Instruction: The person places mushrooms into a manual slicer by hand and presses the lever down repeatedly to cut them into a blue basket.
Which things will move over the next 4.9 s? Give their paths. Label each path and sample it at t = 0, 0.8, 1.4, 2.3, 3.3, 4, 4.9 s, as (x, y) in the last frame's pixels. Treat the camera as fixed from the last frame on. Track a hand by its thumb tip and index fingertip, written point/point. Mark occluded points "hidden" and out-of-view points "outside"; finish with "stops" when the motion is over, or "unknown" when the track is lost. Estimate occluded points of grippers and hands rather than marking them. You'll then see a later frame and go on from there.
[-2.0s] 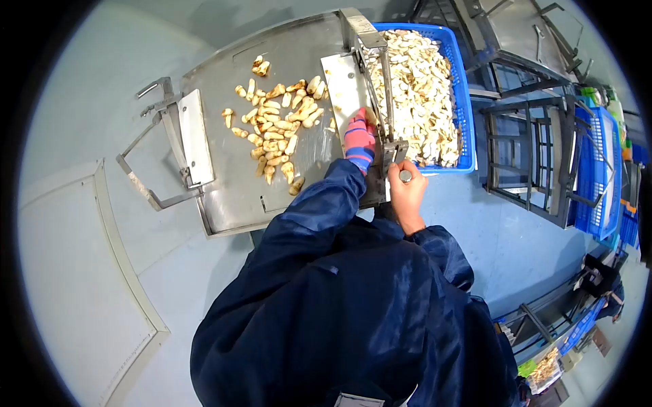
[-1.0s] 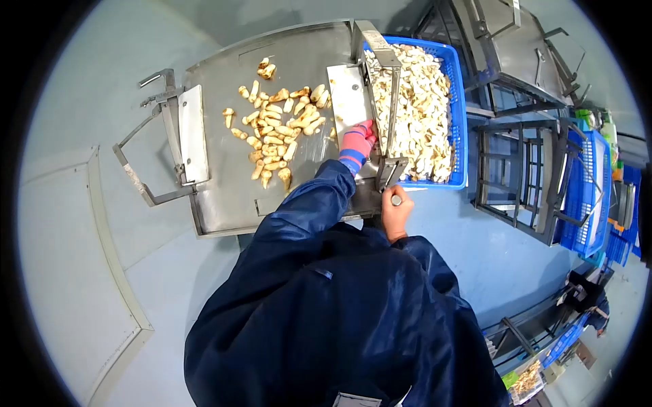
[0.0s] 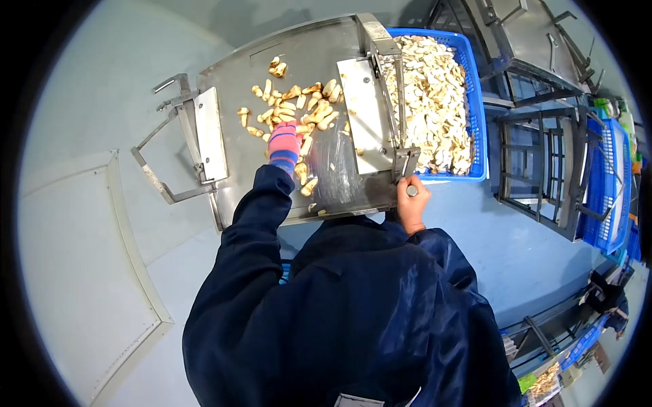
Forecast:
small cream mushroom: (285, 122) (384, 123) (386, 122) (390, 113) hidden hidden hidden
tan mushroom with pale stem: (307, 147) (307, 147) (307, 147) (307, 147) (381, 120) (386, 118) (387, 116)
left hand: (301, 136)/(295, 124) (385, 124)/(382, 123) (385, 122)/(385, 119) (389, 116)/(387, 109) (385, 129)/(380, 117) (388, 126)/(383, 114) (388, 117)/(385, 109)

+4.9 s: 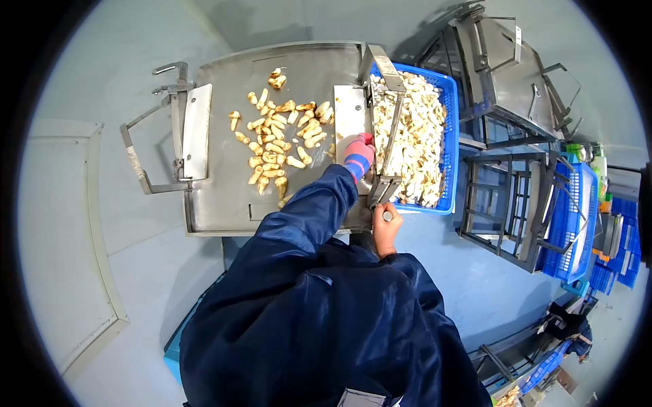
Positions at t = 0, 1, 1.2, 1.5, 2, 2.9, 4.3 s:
long cream mushroom: (316, 139) (365, 146) (367, 145) (369, 143) (372, 147) (365, 143) hidden
thick tan mushroom: (311, 131) (311, 131) (311, 131) (311, 131) (311, 131) (311, 131) (366, 142)

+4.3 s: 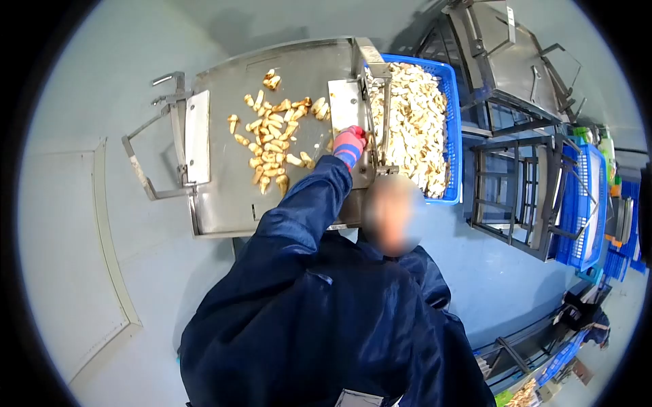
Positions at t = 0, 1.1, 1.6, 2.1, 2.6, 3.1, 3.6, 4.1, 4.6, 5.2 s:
plump cream mushroom: (323, 111) (323, 111) (319, 109) (355, 129) (363, 130) (366, 133) (368, 135) hidden hidden hidden
plump cream mushroom: (318, 105) (318, 105) (318, 105) (318, 105) (318, 105) (318, 105) (318, 105) (311, 98) (356, 134) (364, 137)
left hand: (362, 140)/(361, 133) (363, 137)/(363, 135) (324, 115)/(322, 109) (350, 140)/(353, 131) (363, 134)/(364, 126) (364, 138)/(362, 129) (364, 138)/(365, 131) (319, 105)/(320, 98) (358, 143)/(359, 134) (363, 139)/(364, 133)

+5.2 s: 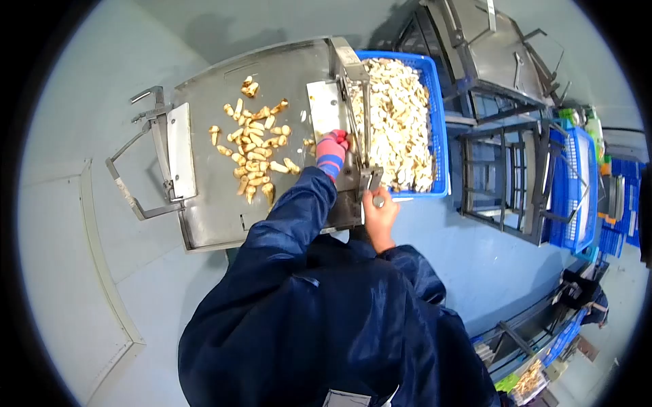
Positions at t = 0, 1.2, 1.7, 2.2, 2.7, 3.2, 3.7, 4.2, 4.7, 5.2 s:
short brown-capped mushroom: (281, 130) (281, 130) (295, 120) (349, 143) (351, 137) (351, 136) (353, 133) hidden hidden hidden
small tan mushroom: (278, 140) (278, 140) (278, 140) (278, 140) (278, 140) (278, 140) (278, 140) (294, 124) (351, 149) (350, 141)
left hand: (346, 140)/(346, 134) (350, 138)/(349, 135) (299, 122)/(298, 113) (348, 146)/(347, 138) (347, 144)/(345, 133) (348, 146)/(350, 133) (349, 139)/(351, 129) (297, 126)/(294, 117) (350, 155)/(346, 144) (348, 151)/(345, 135)

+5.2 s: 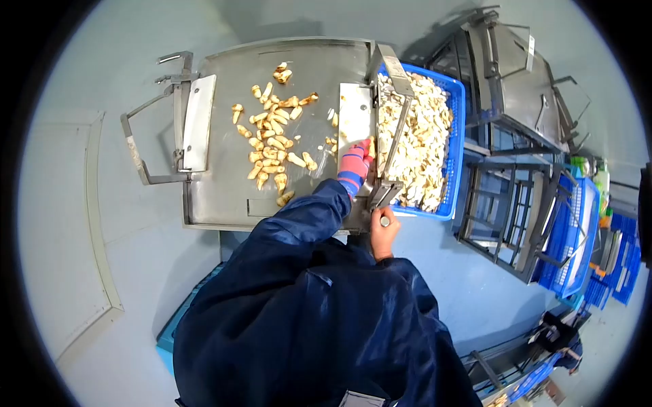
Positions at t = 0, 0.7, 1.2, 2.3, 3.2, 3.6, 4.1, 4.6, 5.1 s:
slender brown-tipped mushroom: (309, 99) (309, 99) (309, 99) (309, 99) (327, 111) (345, 119) (371, 145) (374, 148) (378, 145)
left hand: (369, 158)/(369, 142) (366, 154)/(371, 140) (367, 156)/(371, 146) (368, 150)/(370, 141) (331, 123)/(331, 113) (345, 120)/(348, 107) (367, 149)/(368, 137) (371, 154)/(372, 140) (370, 151)/(373, 141)

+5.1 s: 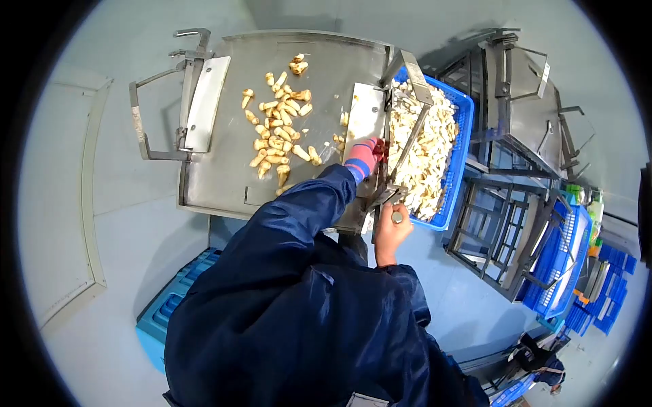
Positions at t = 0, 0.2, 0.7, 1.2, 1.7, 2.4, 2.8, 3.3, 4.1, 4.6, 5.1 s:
small cream mushroom: hidden hidden hidden (337, 131) (379, 148) (381, 148) (383, 145) hidden hidden hidden hidden
curved cream mushroom: hidden hidden hidden hidden (326, 133) (326, 133) (326, 133) (326, 133) (380, 145) stops
left hand: (376, 154)/(381, 144) (374, 153)/(378, 142) (318, 141)/(319, 123) (339, 138)/(335, 127) (374, 152)/(378, 142) (378, 150)/(379, 146) (374, 150)/(377, 148) (371, 138)/(368, 121) (373, 153)/(378, 138) stops
right hand: (387, 205)/(386, 214) (378, 210)/(378, 219) (380, 211)/(379, 220) (383, 210)/(382, 216) (383, 209)/(381, 215) (376, 212)/(376, 219) (387, 205)/(385, 214) (380, 212)/(380, 221) stops

